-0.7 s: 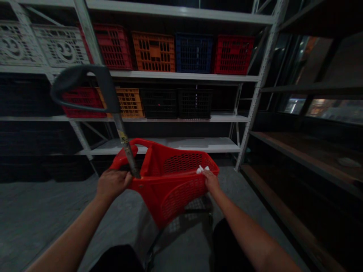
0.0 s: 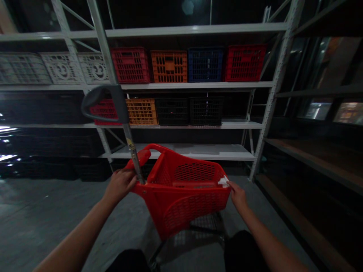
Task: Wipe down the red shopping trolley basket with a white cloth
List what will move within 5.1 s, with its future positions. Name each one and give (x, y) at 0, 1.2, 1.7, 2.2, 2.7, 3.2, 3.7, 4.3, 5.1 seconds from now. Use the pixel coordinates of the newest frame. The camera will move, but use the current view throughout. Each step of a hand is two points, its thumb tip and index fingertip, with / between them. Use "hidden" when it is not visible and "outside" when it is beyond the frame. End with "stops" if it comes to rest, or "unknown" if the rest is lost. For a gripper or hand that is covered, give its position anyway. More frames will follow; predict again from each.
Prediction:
white cloth: (223, 182) hidden hidden (168, 251) (164, 252) (168, 249) (176, 231) (147, 190) (170, 192)
right hand: (232, 190)/(224, 183) (183, 174)/(185, 175) (178, 183)/(179, 185) (172, 252)/(171, 231) (179, 248)/(173, 229) (180, 240)/(174, 240) (177, 223)/(174, 219) (151, 199)/(145, 186) (174, 201)/(168, 188)

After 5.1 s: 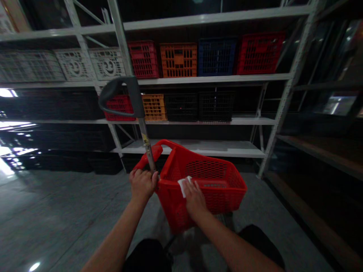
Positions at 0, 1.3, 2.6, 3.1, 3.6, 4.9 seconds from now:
red shopping trolley: (190, 186) (186, 176) hidden hidden (182, 178) (181, 182)
white cloth: (184, 185) (201, 184) (211, 194) (214, 191) (209, 198) (204, 203)
left hand: (157, 173)/(153, 179) (184, 181)/(168, 179) unknown
right hand: (189, 194)/(182, 181) (206, 189)/(202, 180) (215, 205)/(208, 192) (217, 200)/(210, 189) (218, 208)/(208, 196) (213, 213)/(205, 202)

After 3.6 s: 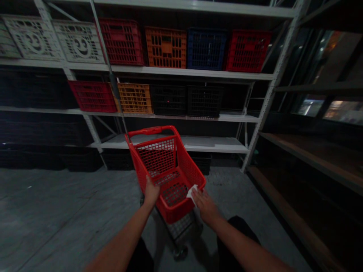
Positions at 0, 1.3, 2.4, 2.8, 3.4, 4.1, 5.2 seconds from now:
red shopping trolley: (167, 174) (165, 178) (163, 177) (164, 179) (160, 184) stops
white cloth: (192, 193) (186, 198) (169, 206) (183, 174) (184, 169) (203, 155) (216, 155)
left hand: (159, 183)/(153, 172) (176, 204)/(176, 206) (161, 214)/(165, 212) (154, 213)/(158, 214) (143, 204)/(144, 212) (147, 193)/(145, 195) (134, 190)/(131, 195)
right hand: (201, 202)/(191, 192) (195, 208)/(187, 198) (174, 215)/(166, 205) (183, 183)/(178, 175) (183, 175)/(180, 169) (203, 159)/(201, 153) (222, 161)/(213, 152)

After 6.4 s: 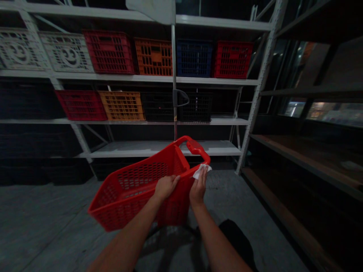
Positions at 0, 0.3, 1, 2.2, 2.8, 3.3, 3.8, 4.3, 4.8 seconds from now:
red shopping trolley: (152, 187) (150, 188) (150, 185) (143, 183) (141, 183) (143, 184) (141, 183) (143, 182) (146, 181)
white cloth: (201, 172) (207, 167) (197, 166) (174, 170) (177, 163) (172, 167) (164, 173) (165, 172) (187, 153)
left hand: (179, 176)/(176, 182) (178, 178)/(174, 184) (165, 185)/(162, 192) (174, 187)/(166, 191) (172, 189)/(163, 192) (169, 190)/(161, 191) (167, 191)/(160, 191) (166, 191)/(158, 192) (160, 193)/(152, 193)
right hand: (198, 180)/(202, 168) (204, 176)/(207, 165) (200, 166)/(195, 169) (177, 176)/(170, 171) (179, 163)/(179, 166) (165, 182)/(167, 185) (166, 181)/(167, 185) (166, 179)/(166, 183) (186, 151)/(187, 155)

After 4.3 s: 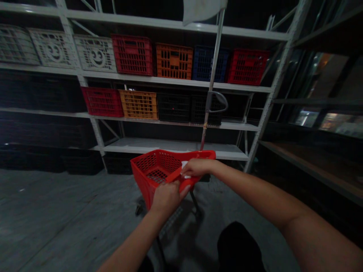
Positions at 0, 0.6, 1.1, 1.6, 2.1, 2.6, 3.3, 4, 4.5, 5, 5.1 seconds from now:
red shopping trolley: (166, 175) (168, 175) (170, 179) (169, 180) (169, 178) (167, 178) (166, 178) (169, 179) (178, 182) (187, 183) (187, 183)
white cloth: (185, 168) (202, 153) (203, 159) (198, 164) (189, 169) (197, 166) (204, 164) (182, 143) (177, 166) (174, 144) (174, 151)
left hand: (187, 185)/(178, 187) (181, 187)/(172, 187) (167, 186)/(161, 186) (151, 182)/(150, 184) (168, 169)/(163, 164) (168, 166)/(162, 164) (145, 168)/(146, 162) (180, 187)/(171, 191) (172, 184)/(165, 190) (167, 181)/(163, 186) (166, 180)/(163, 186)
right hand: (186, 175)/(185, 179) (202, 152)/(202, 155) (202, 160)/(201, 162) (198, 169)/(191, 165) (187, 182)/(179, 175) (198, 165)/(194, 165) (212, 163)/(207, 161) (182, 140)/(181, 139) (177, 165)/(176, 165) (174, 146)/(172, 146) (173, 152)/(172, 152)

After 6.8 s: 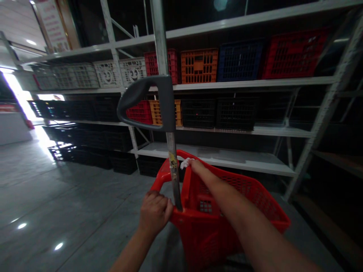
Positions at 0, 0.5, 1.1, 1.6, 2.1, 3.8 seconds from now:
red shopping trolley: (216, 212) (217, 212) (218, 213) (216, 207) (215, 210) (207, 206)
white cloth: hidden hidden (188, 187) (187, 209) (213, 206) (241, 214)
left hand: (170, 199)/(167, 208) (172, 198)/(170, 205) (173, 197)/(171, 205) (174, 191)/(172, 198) (170, 189)/(168, 194) (163, 182)/(159, 184)

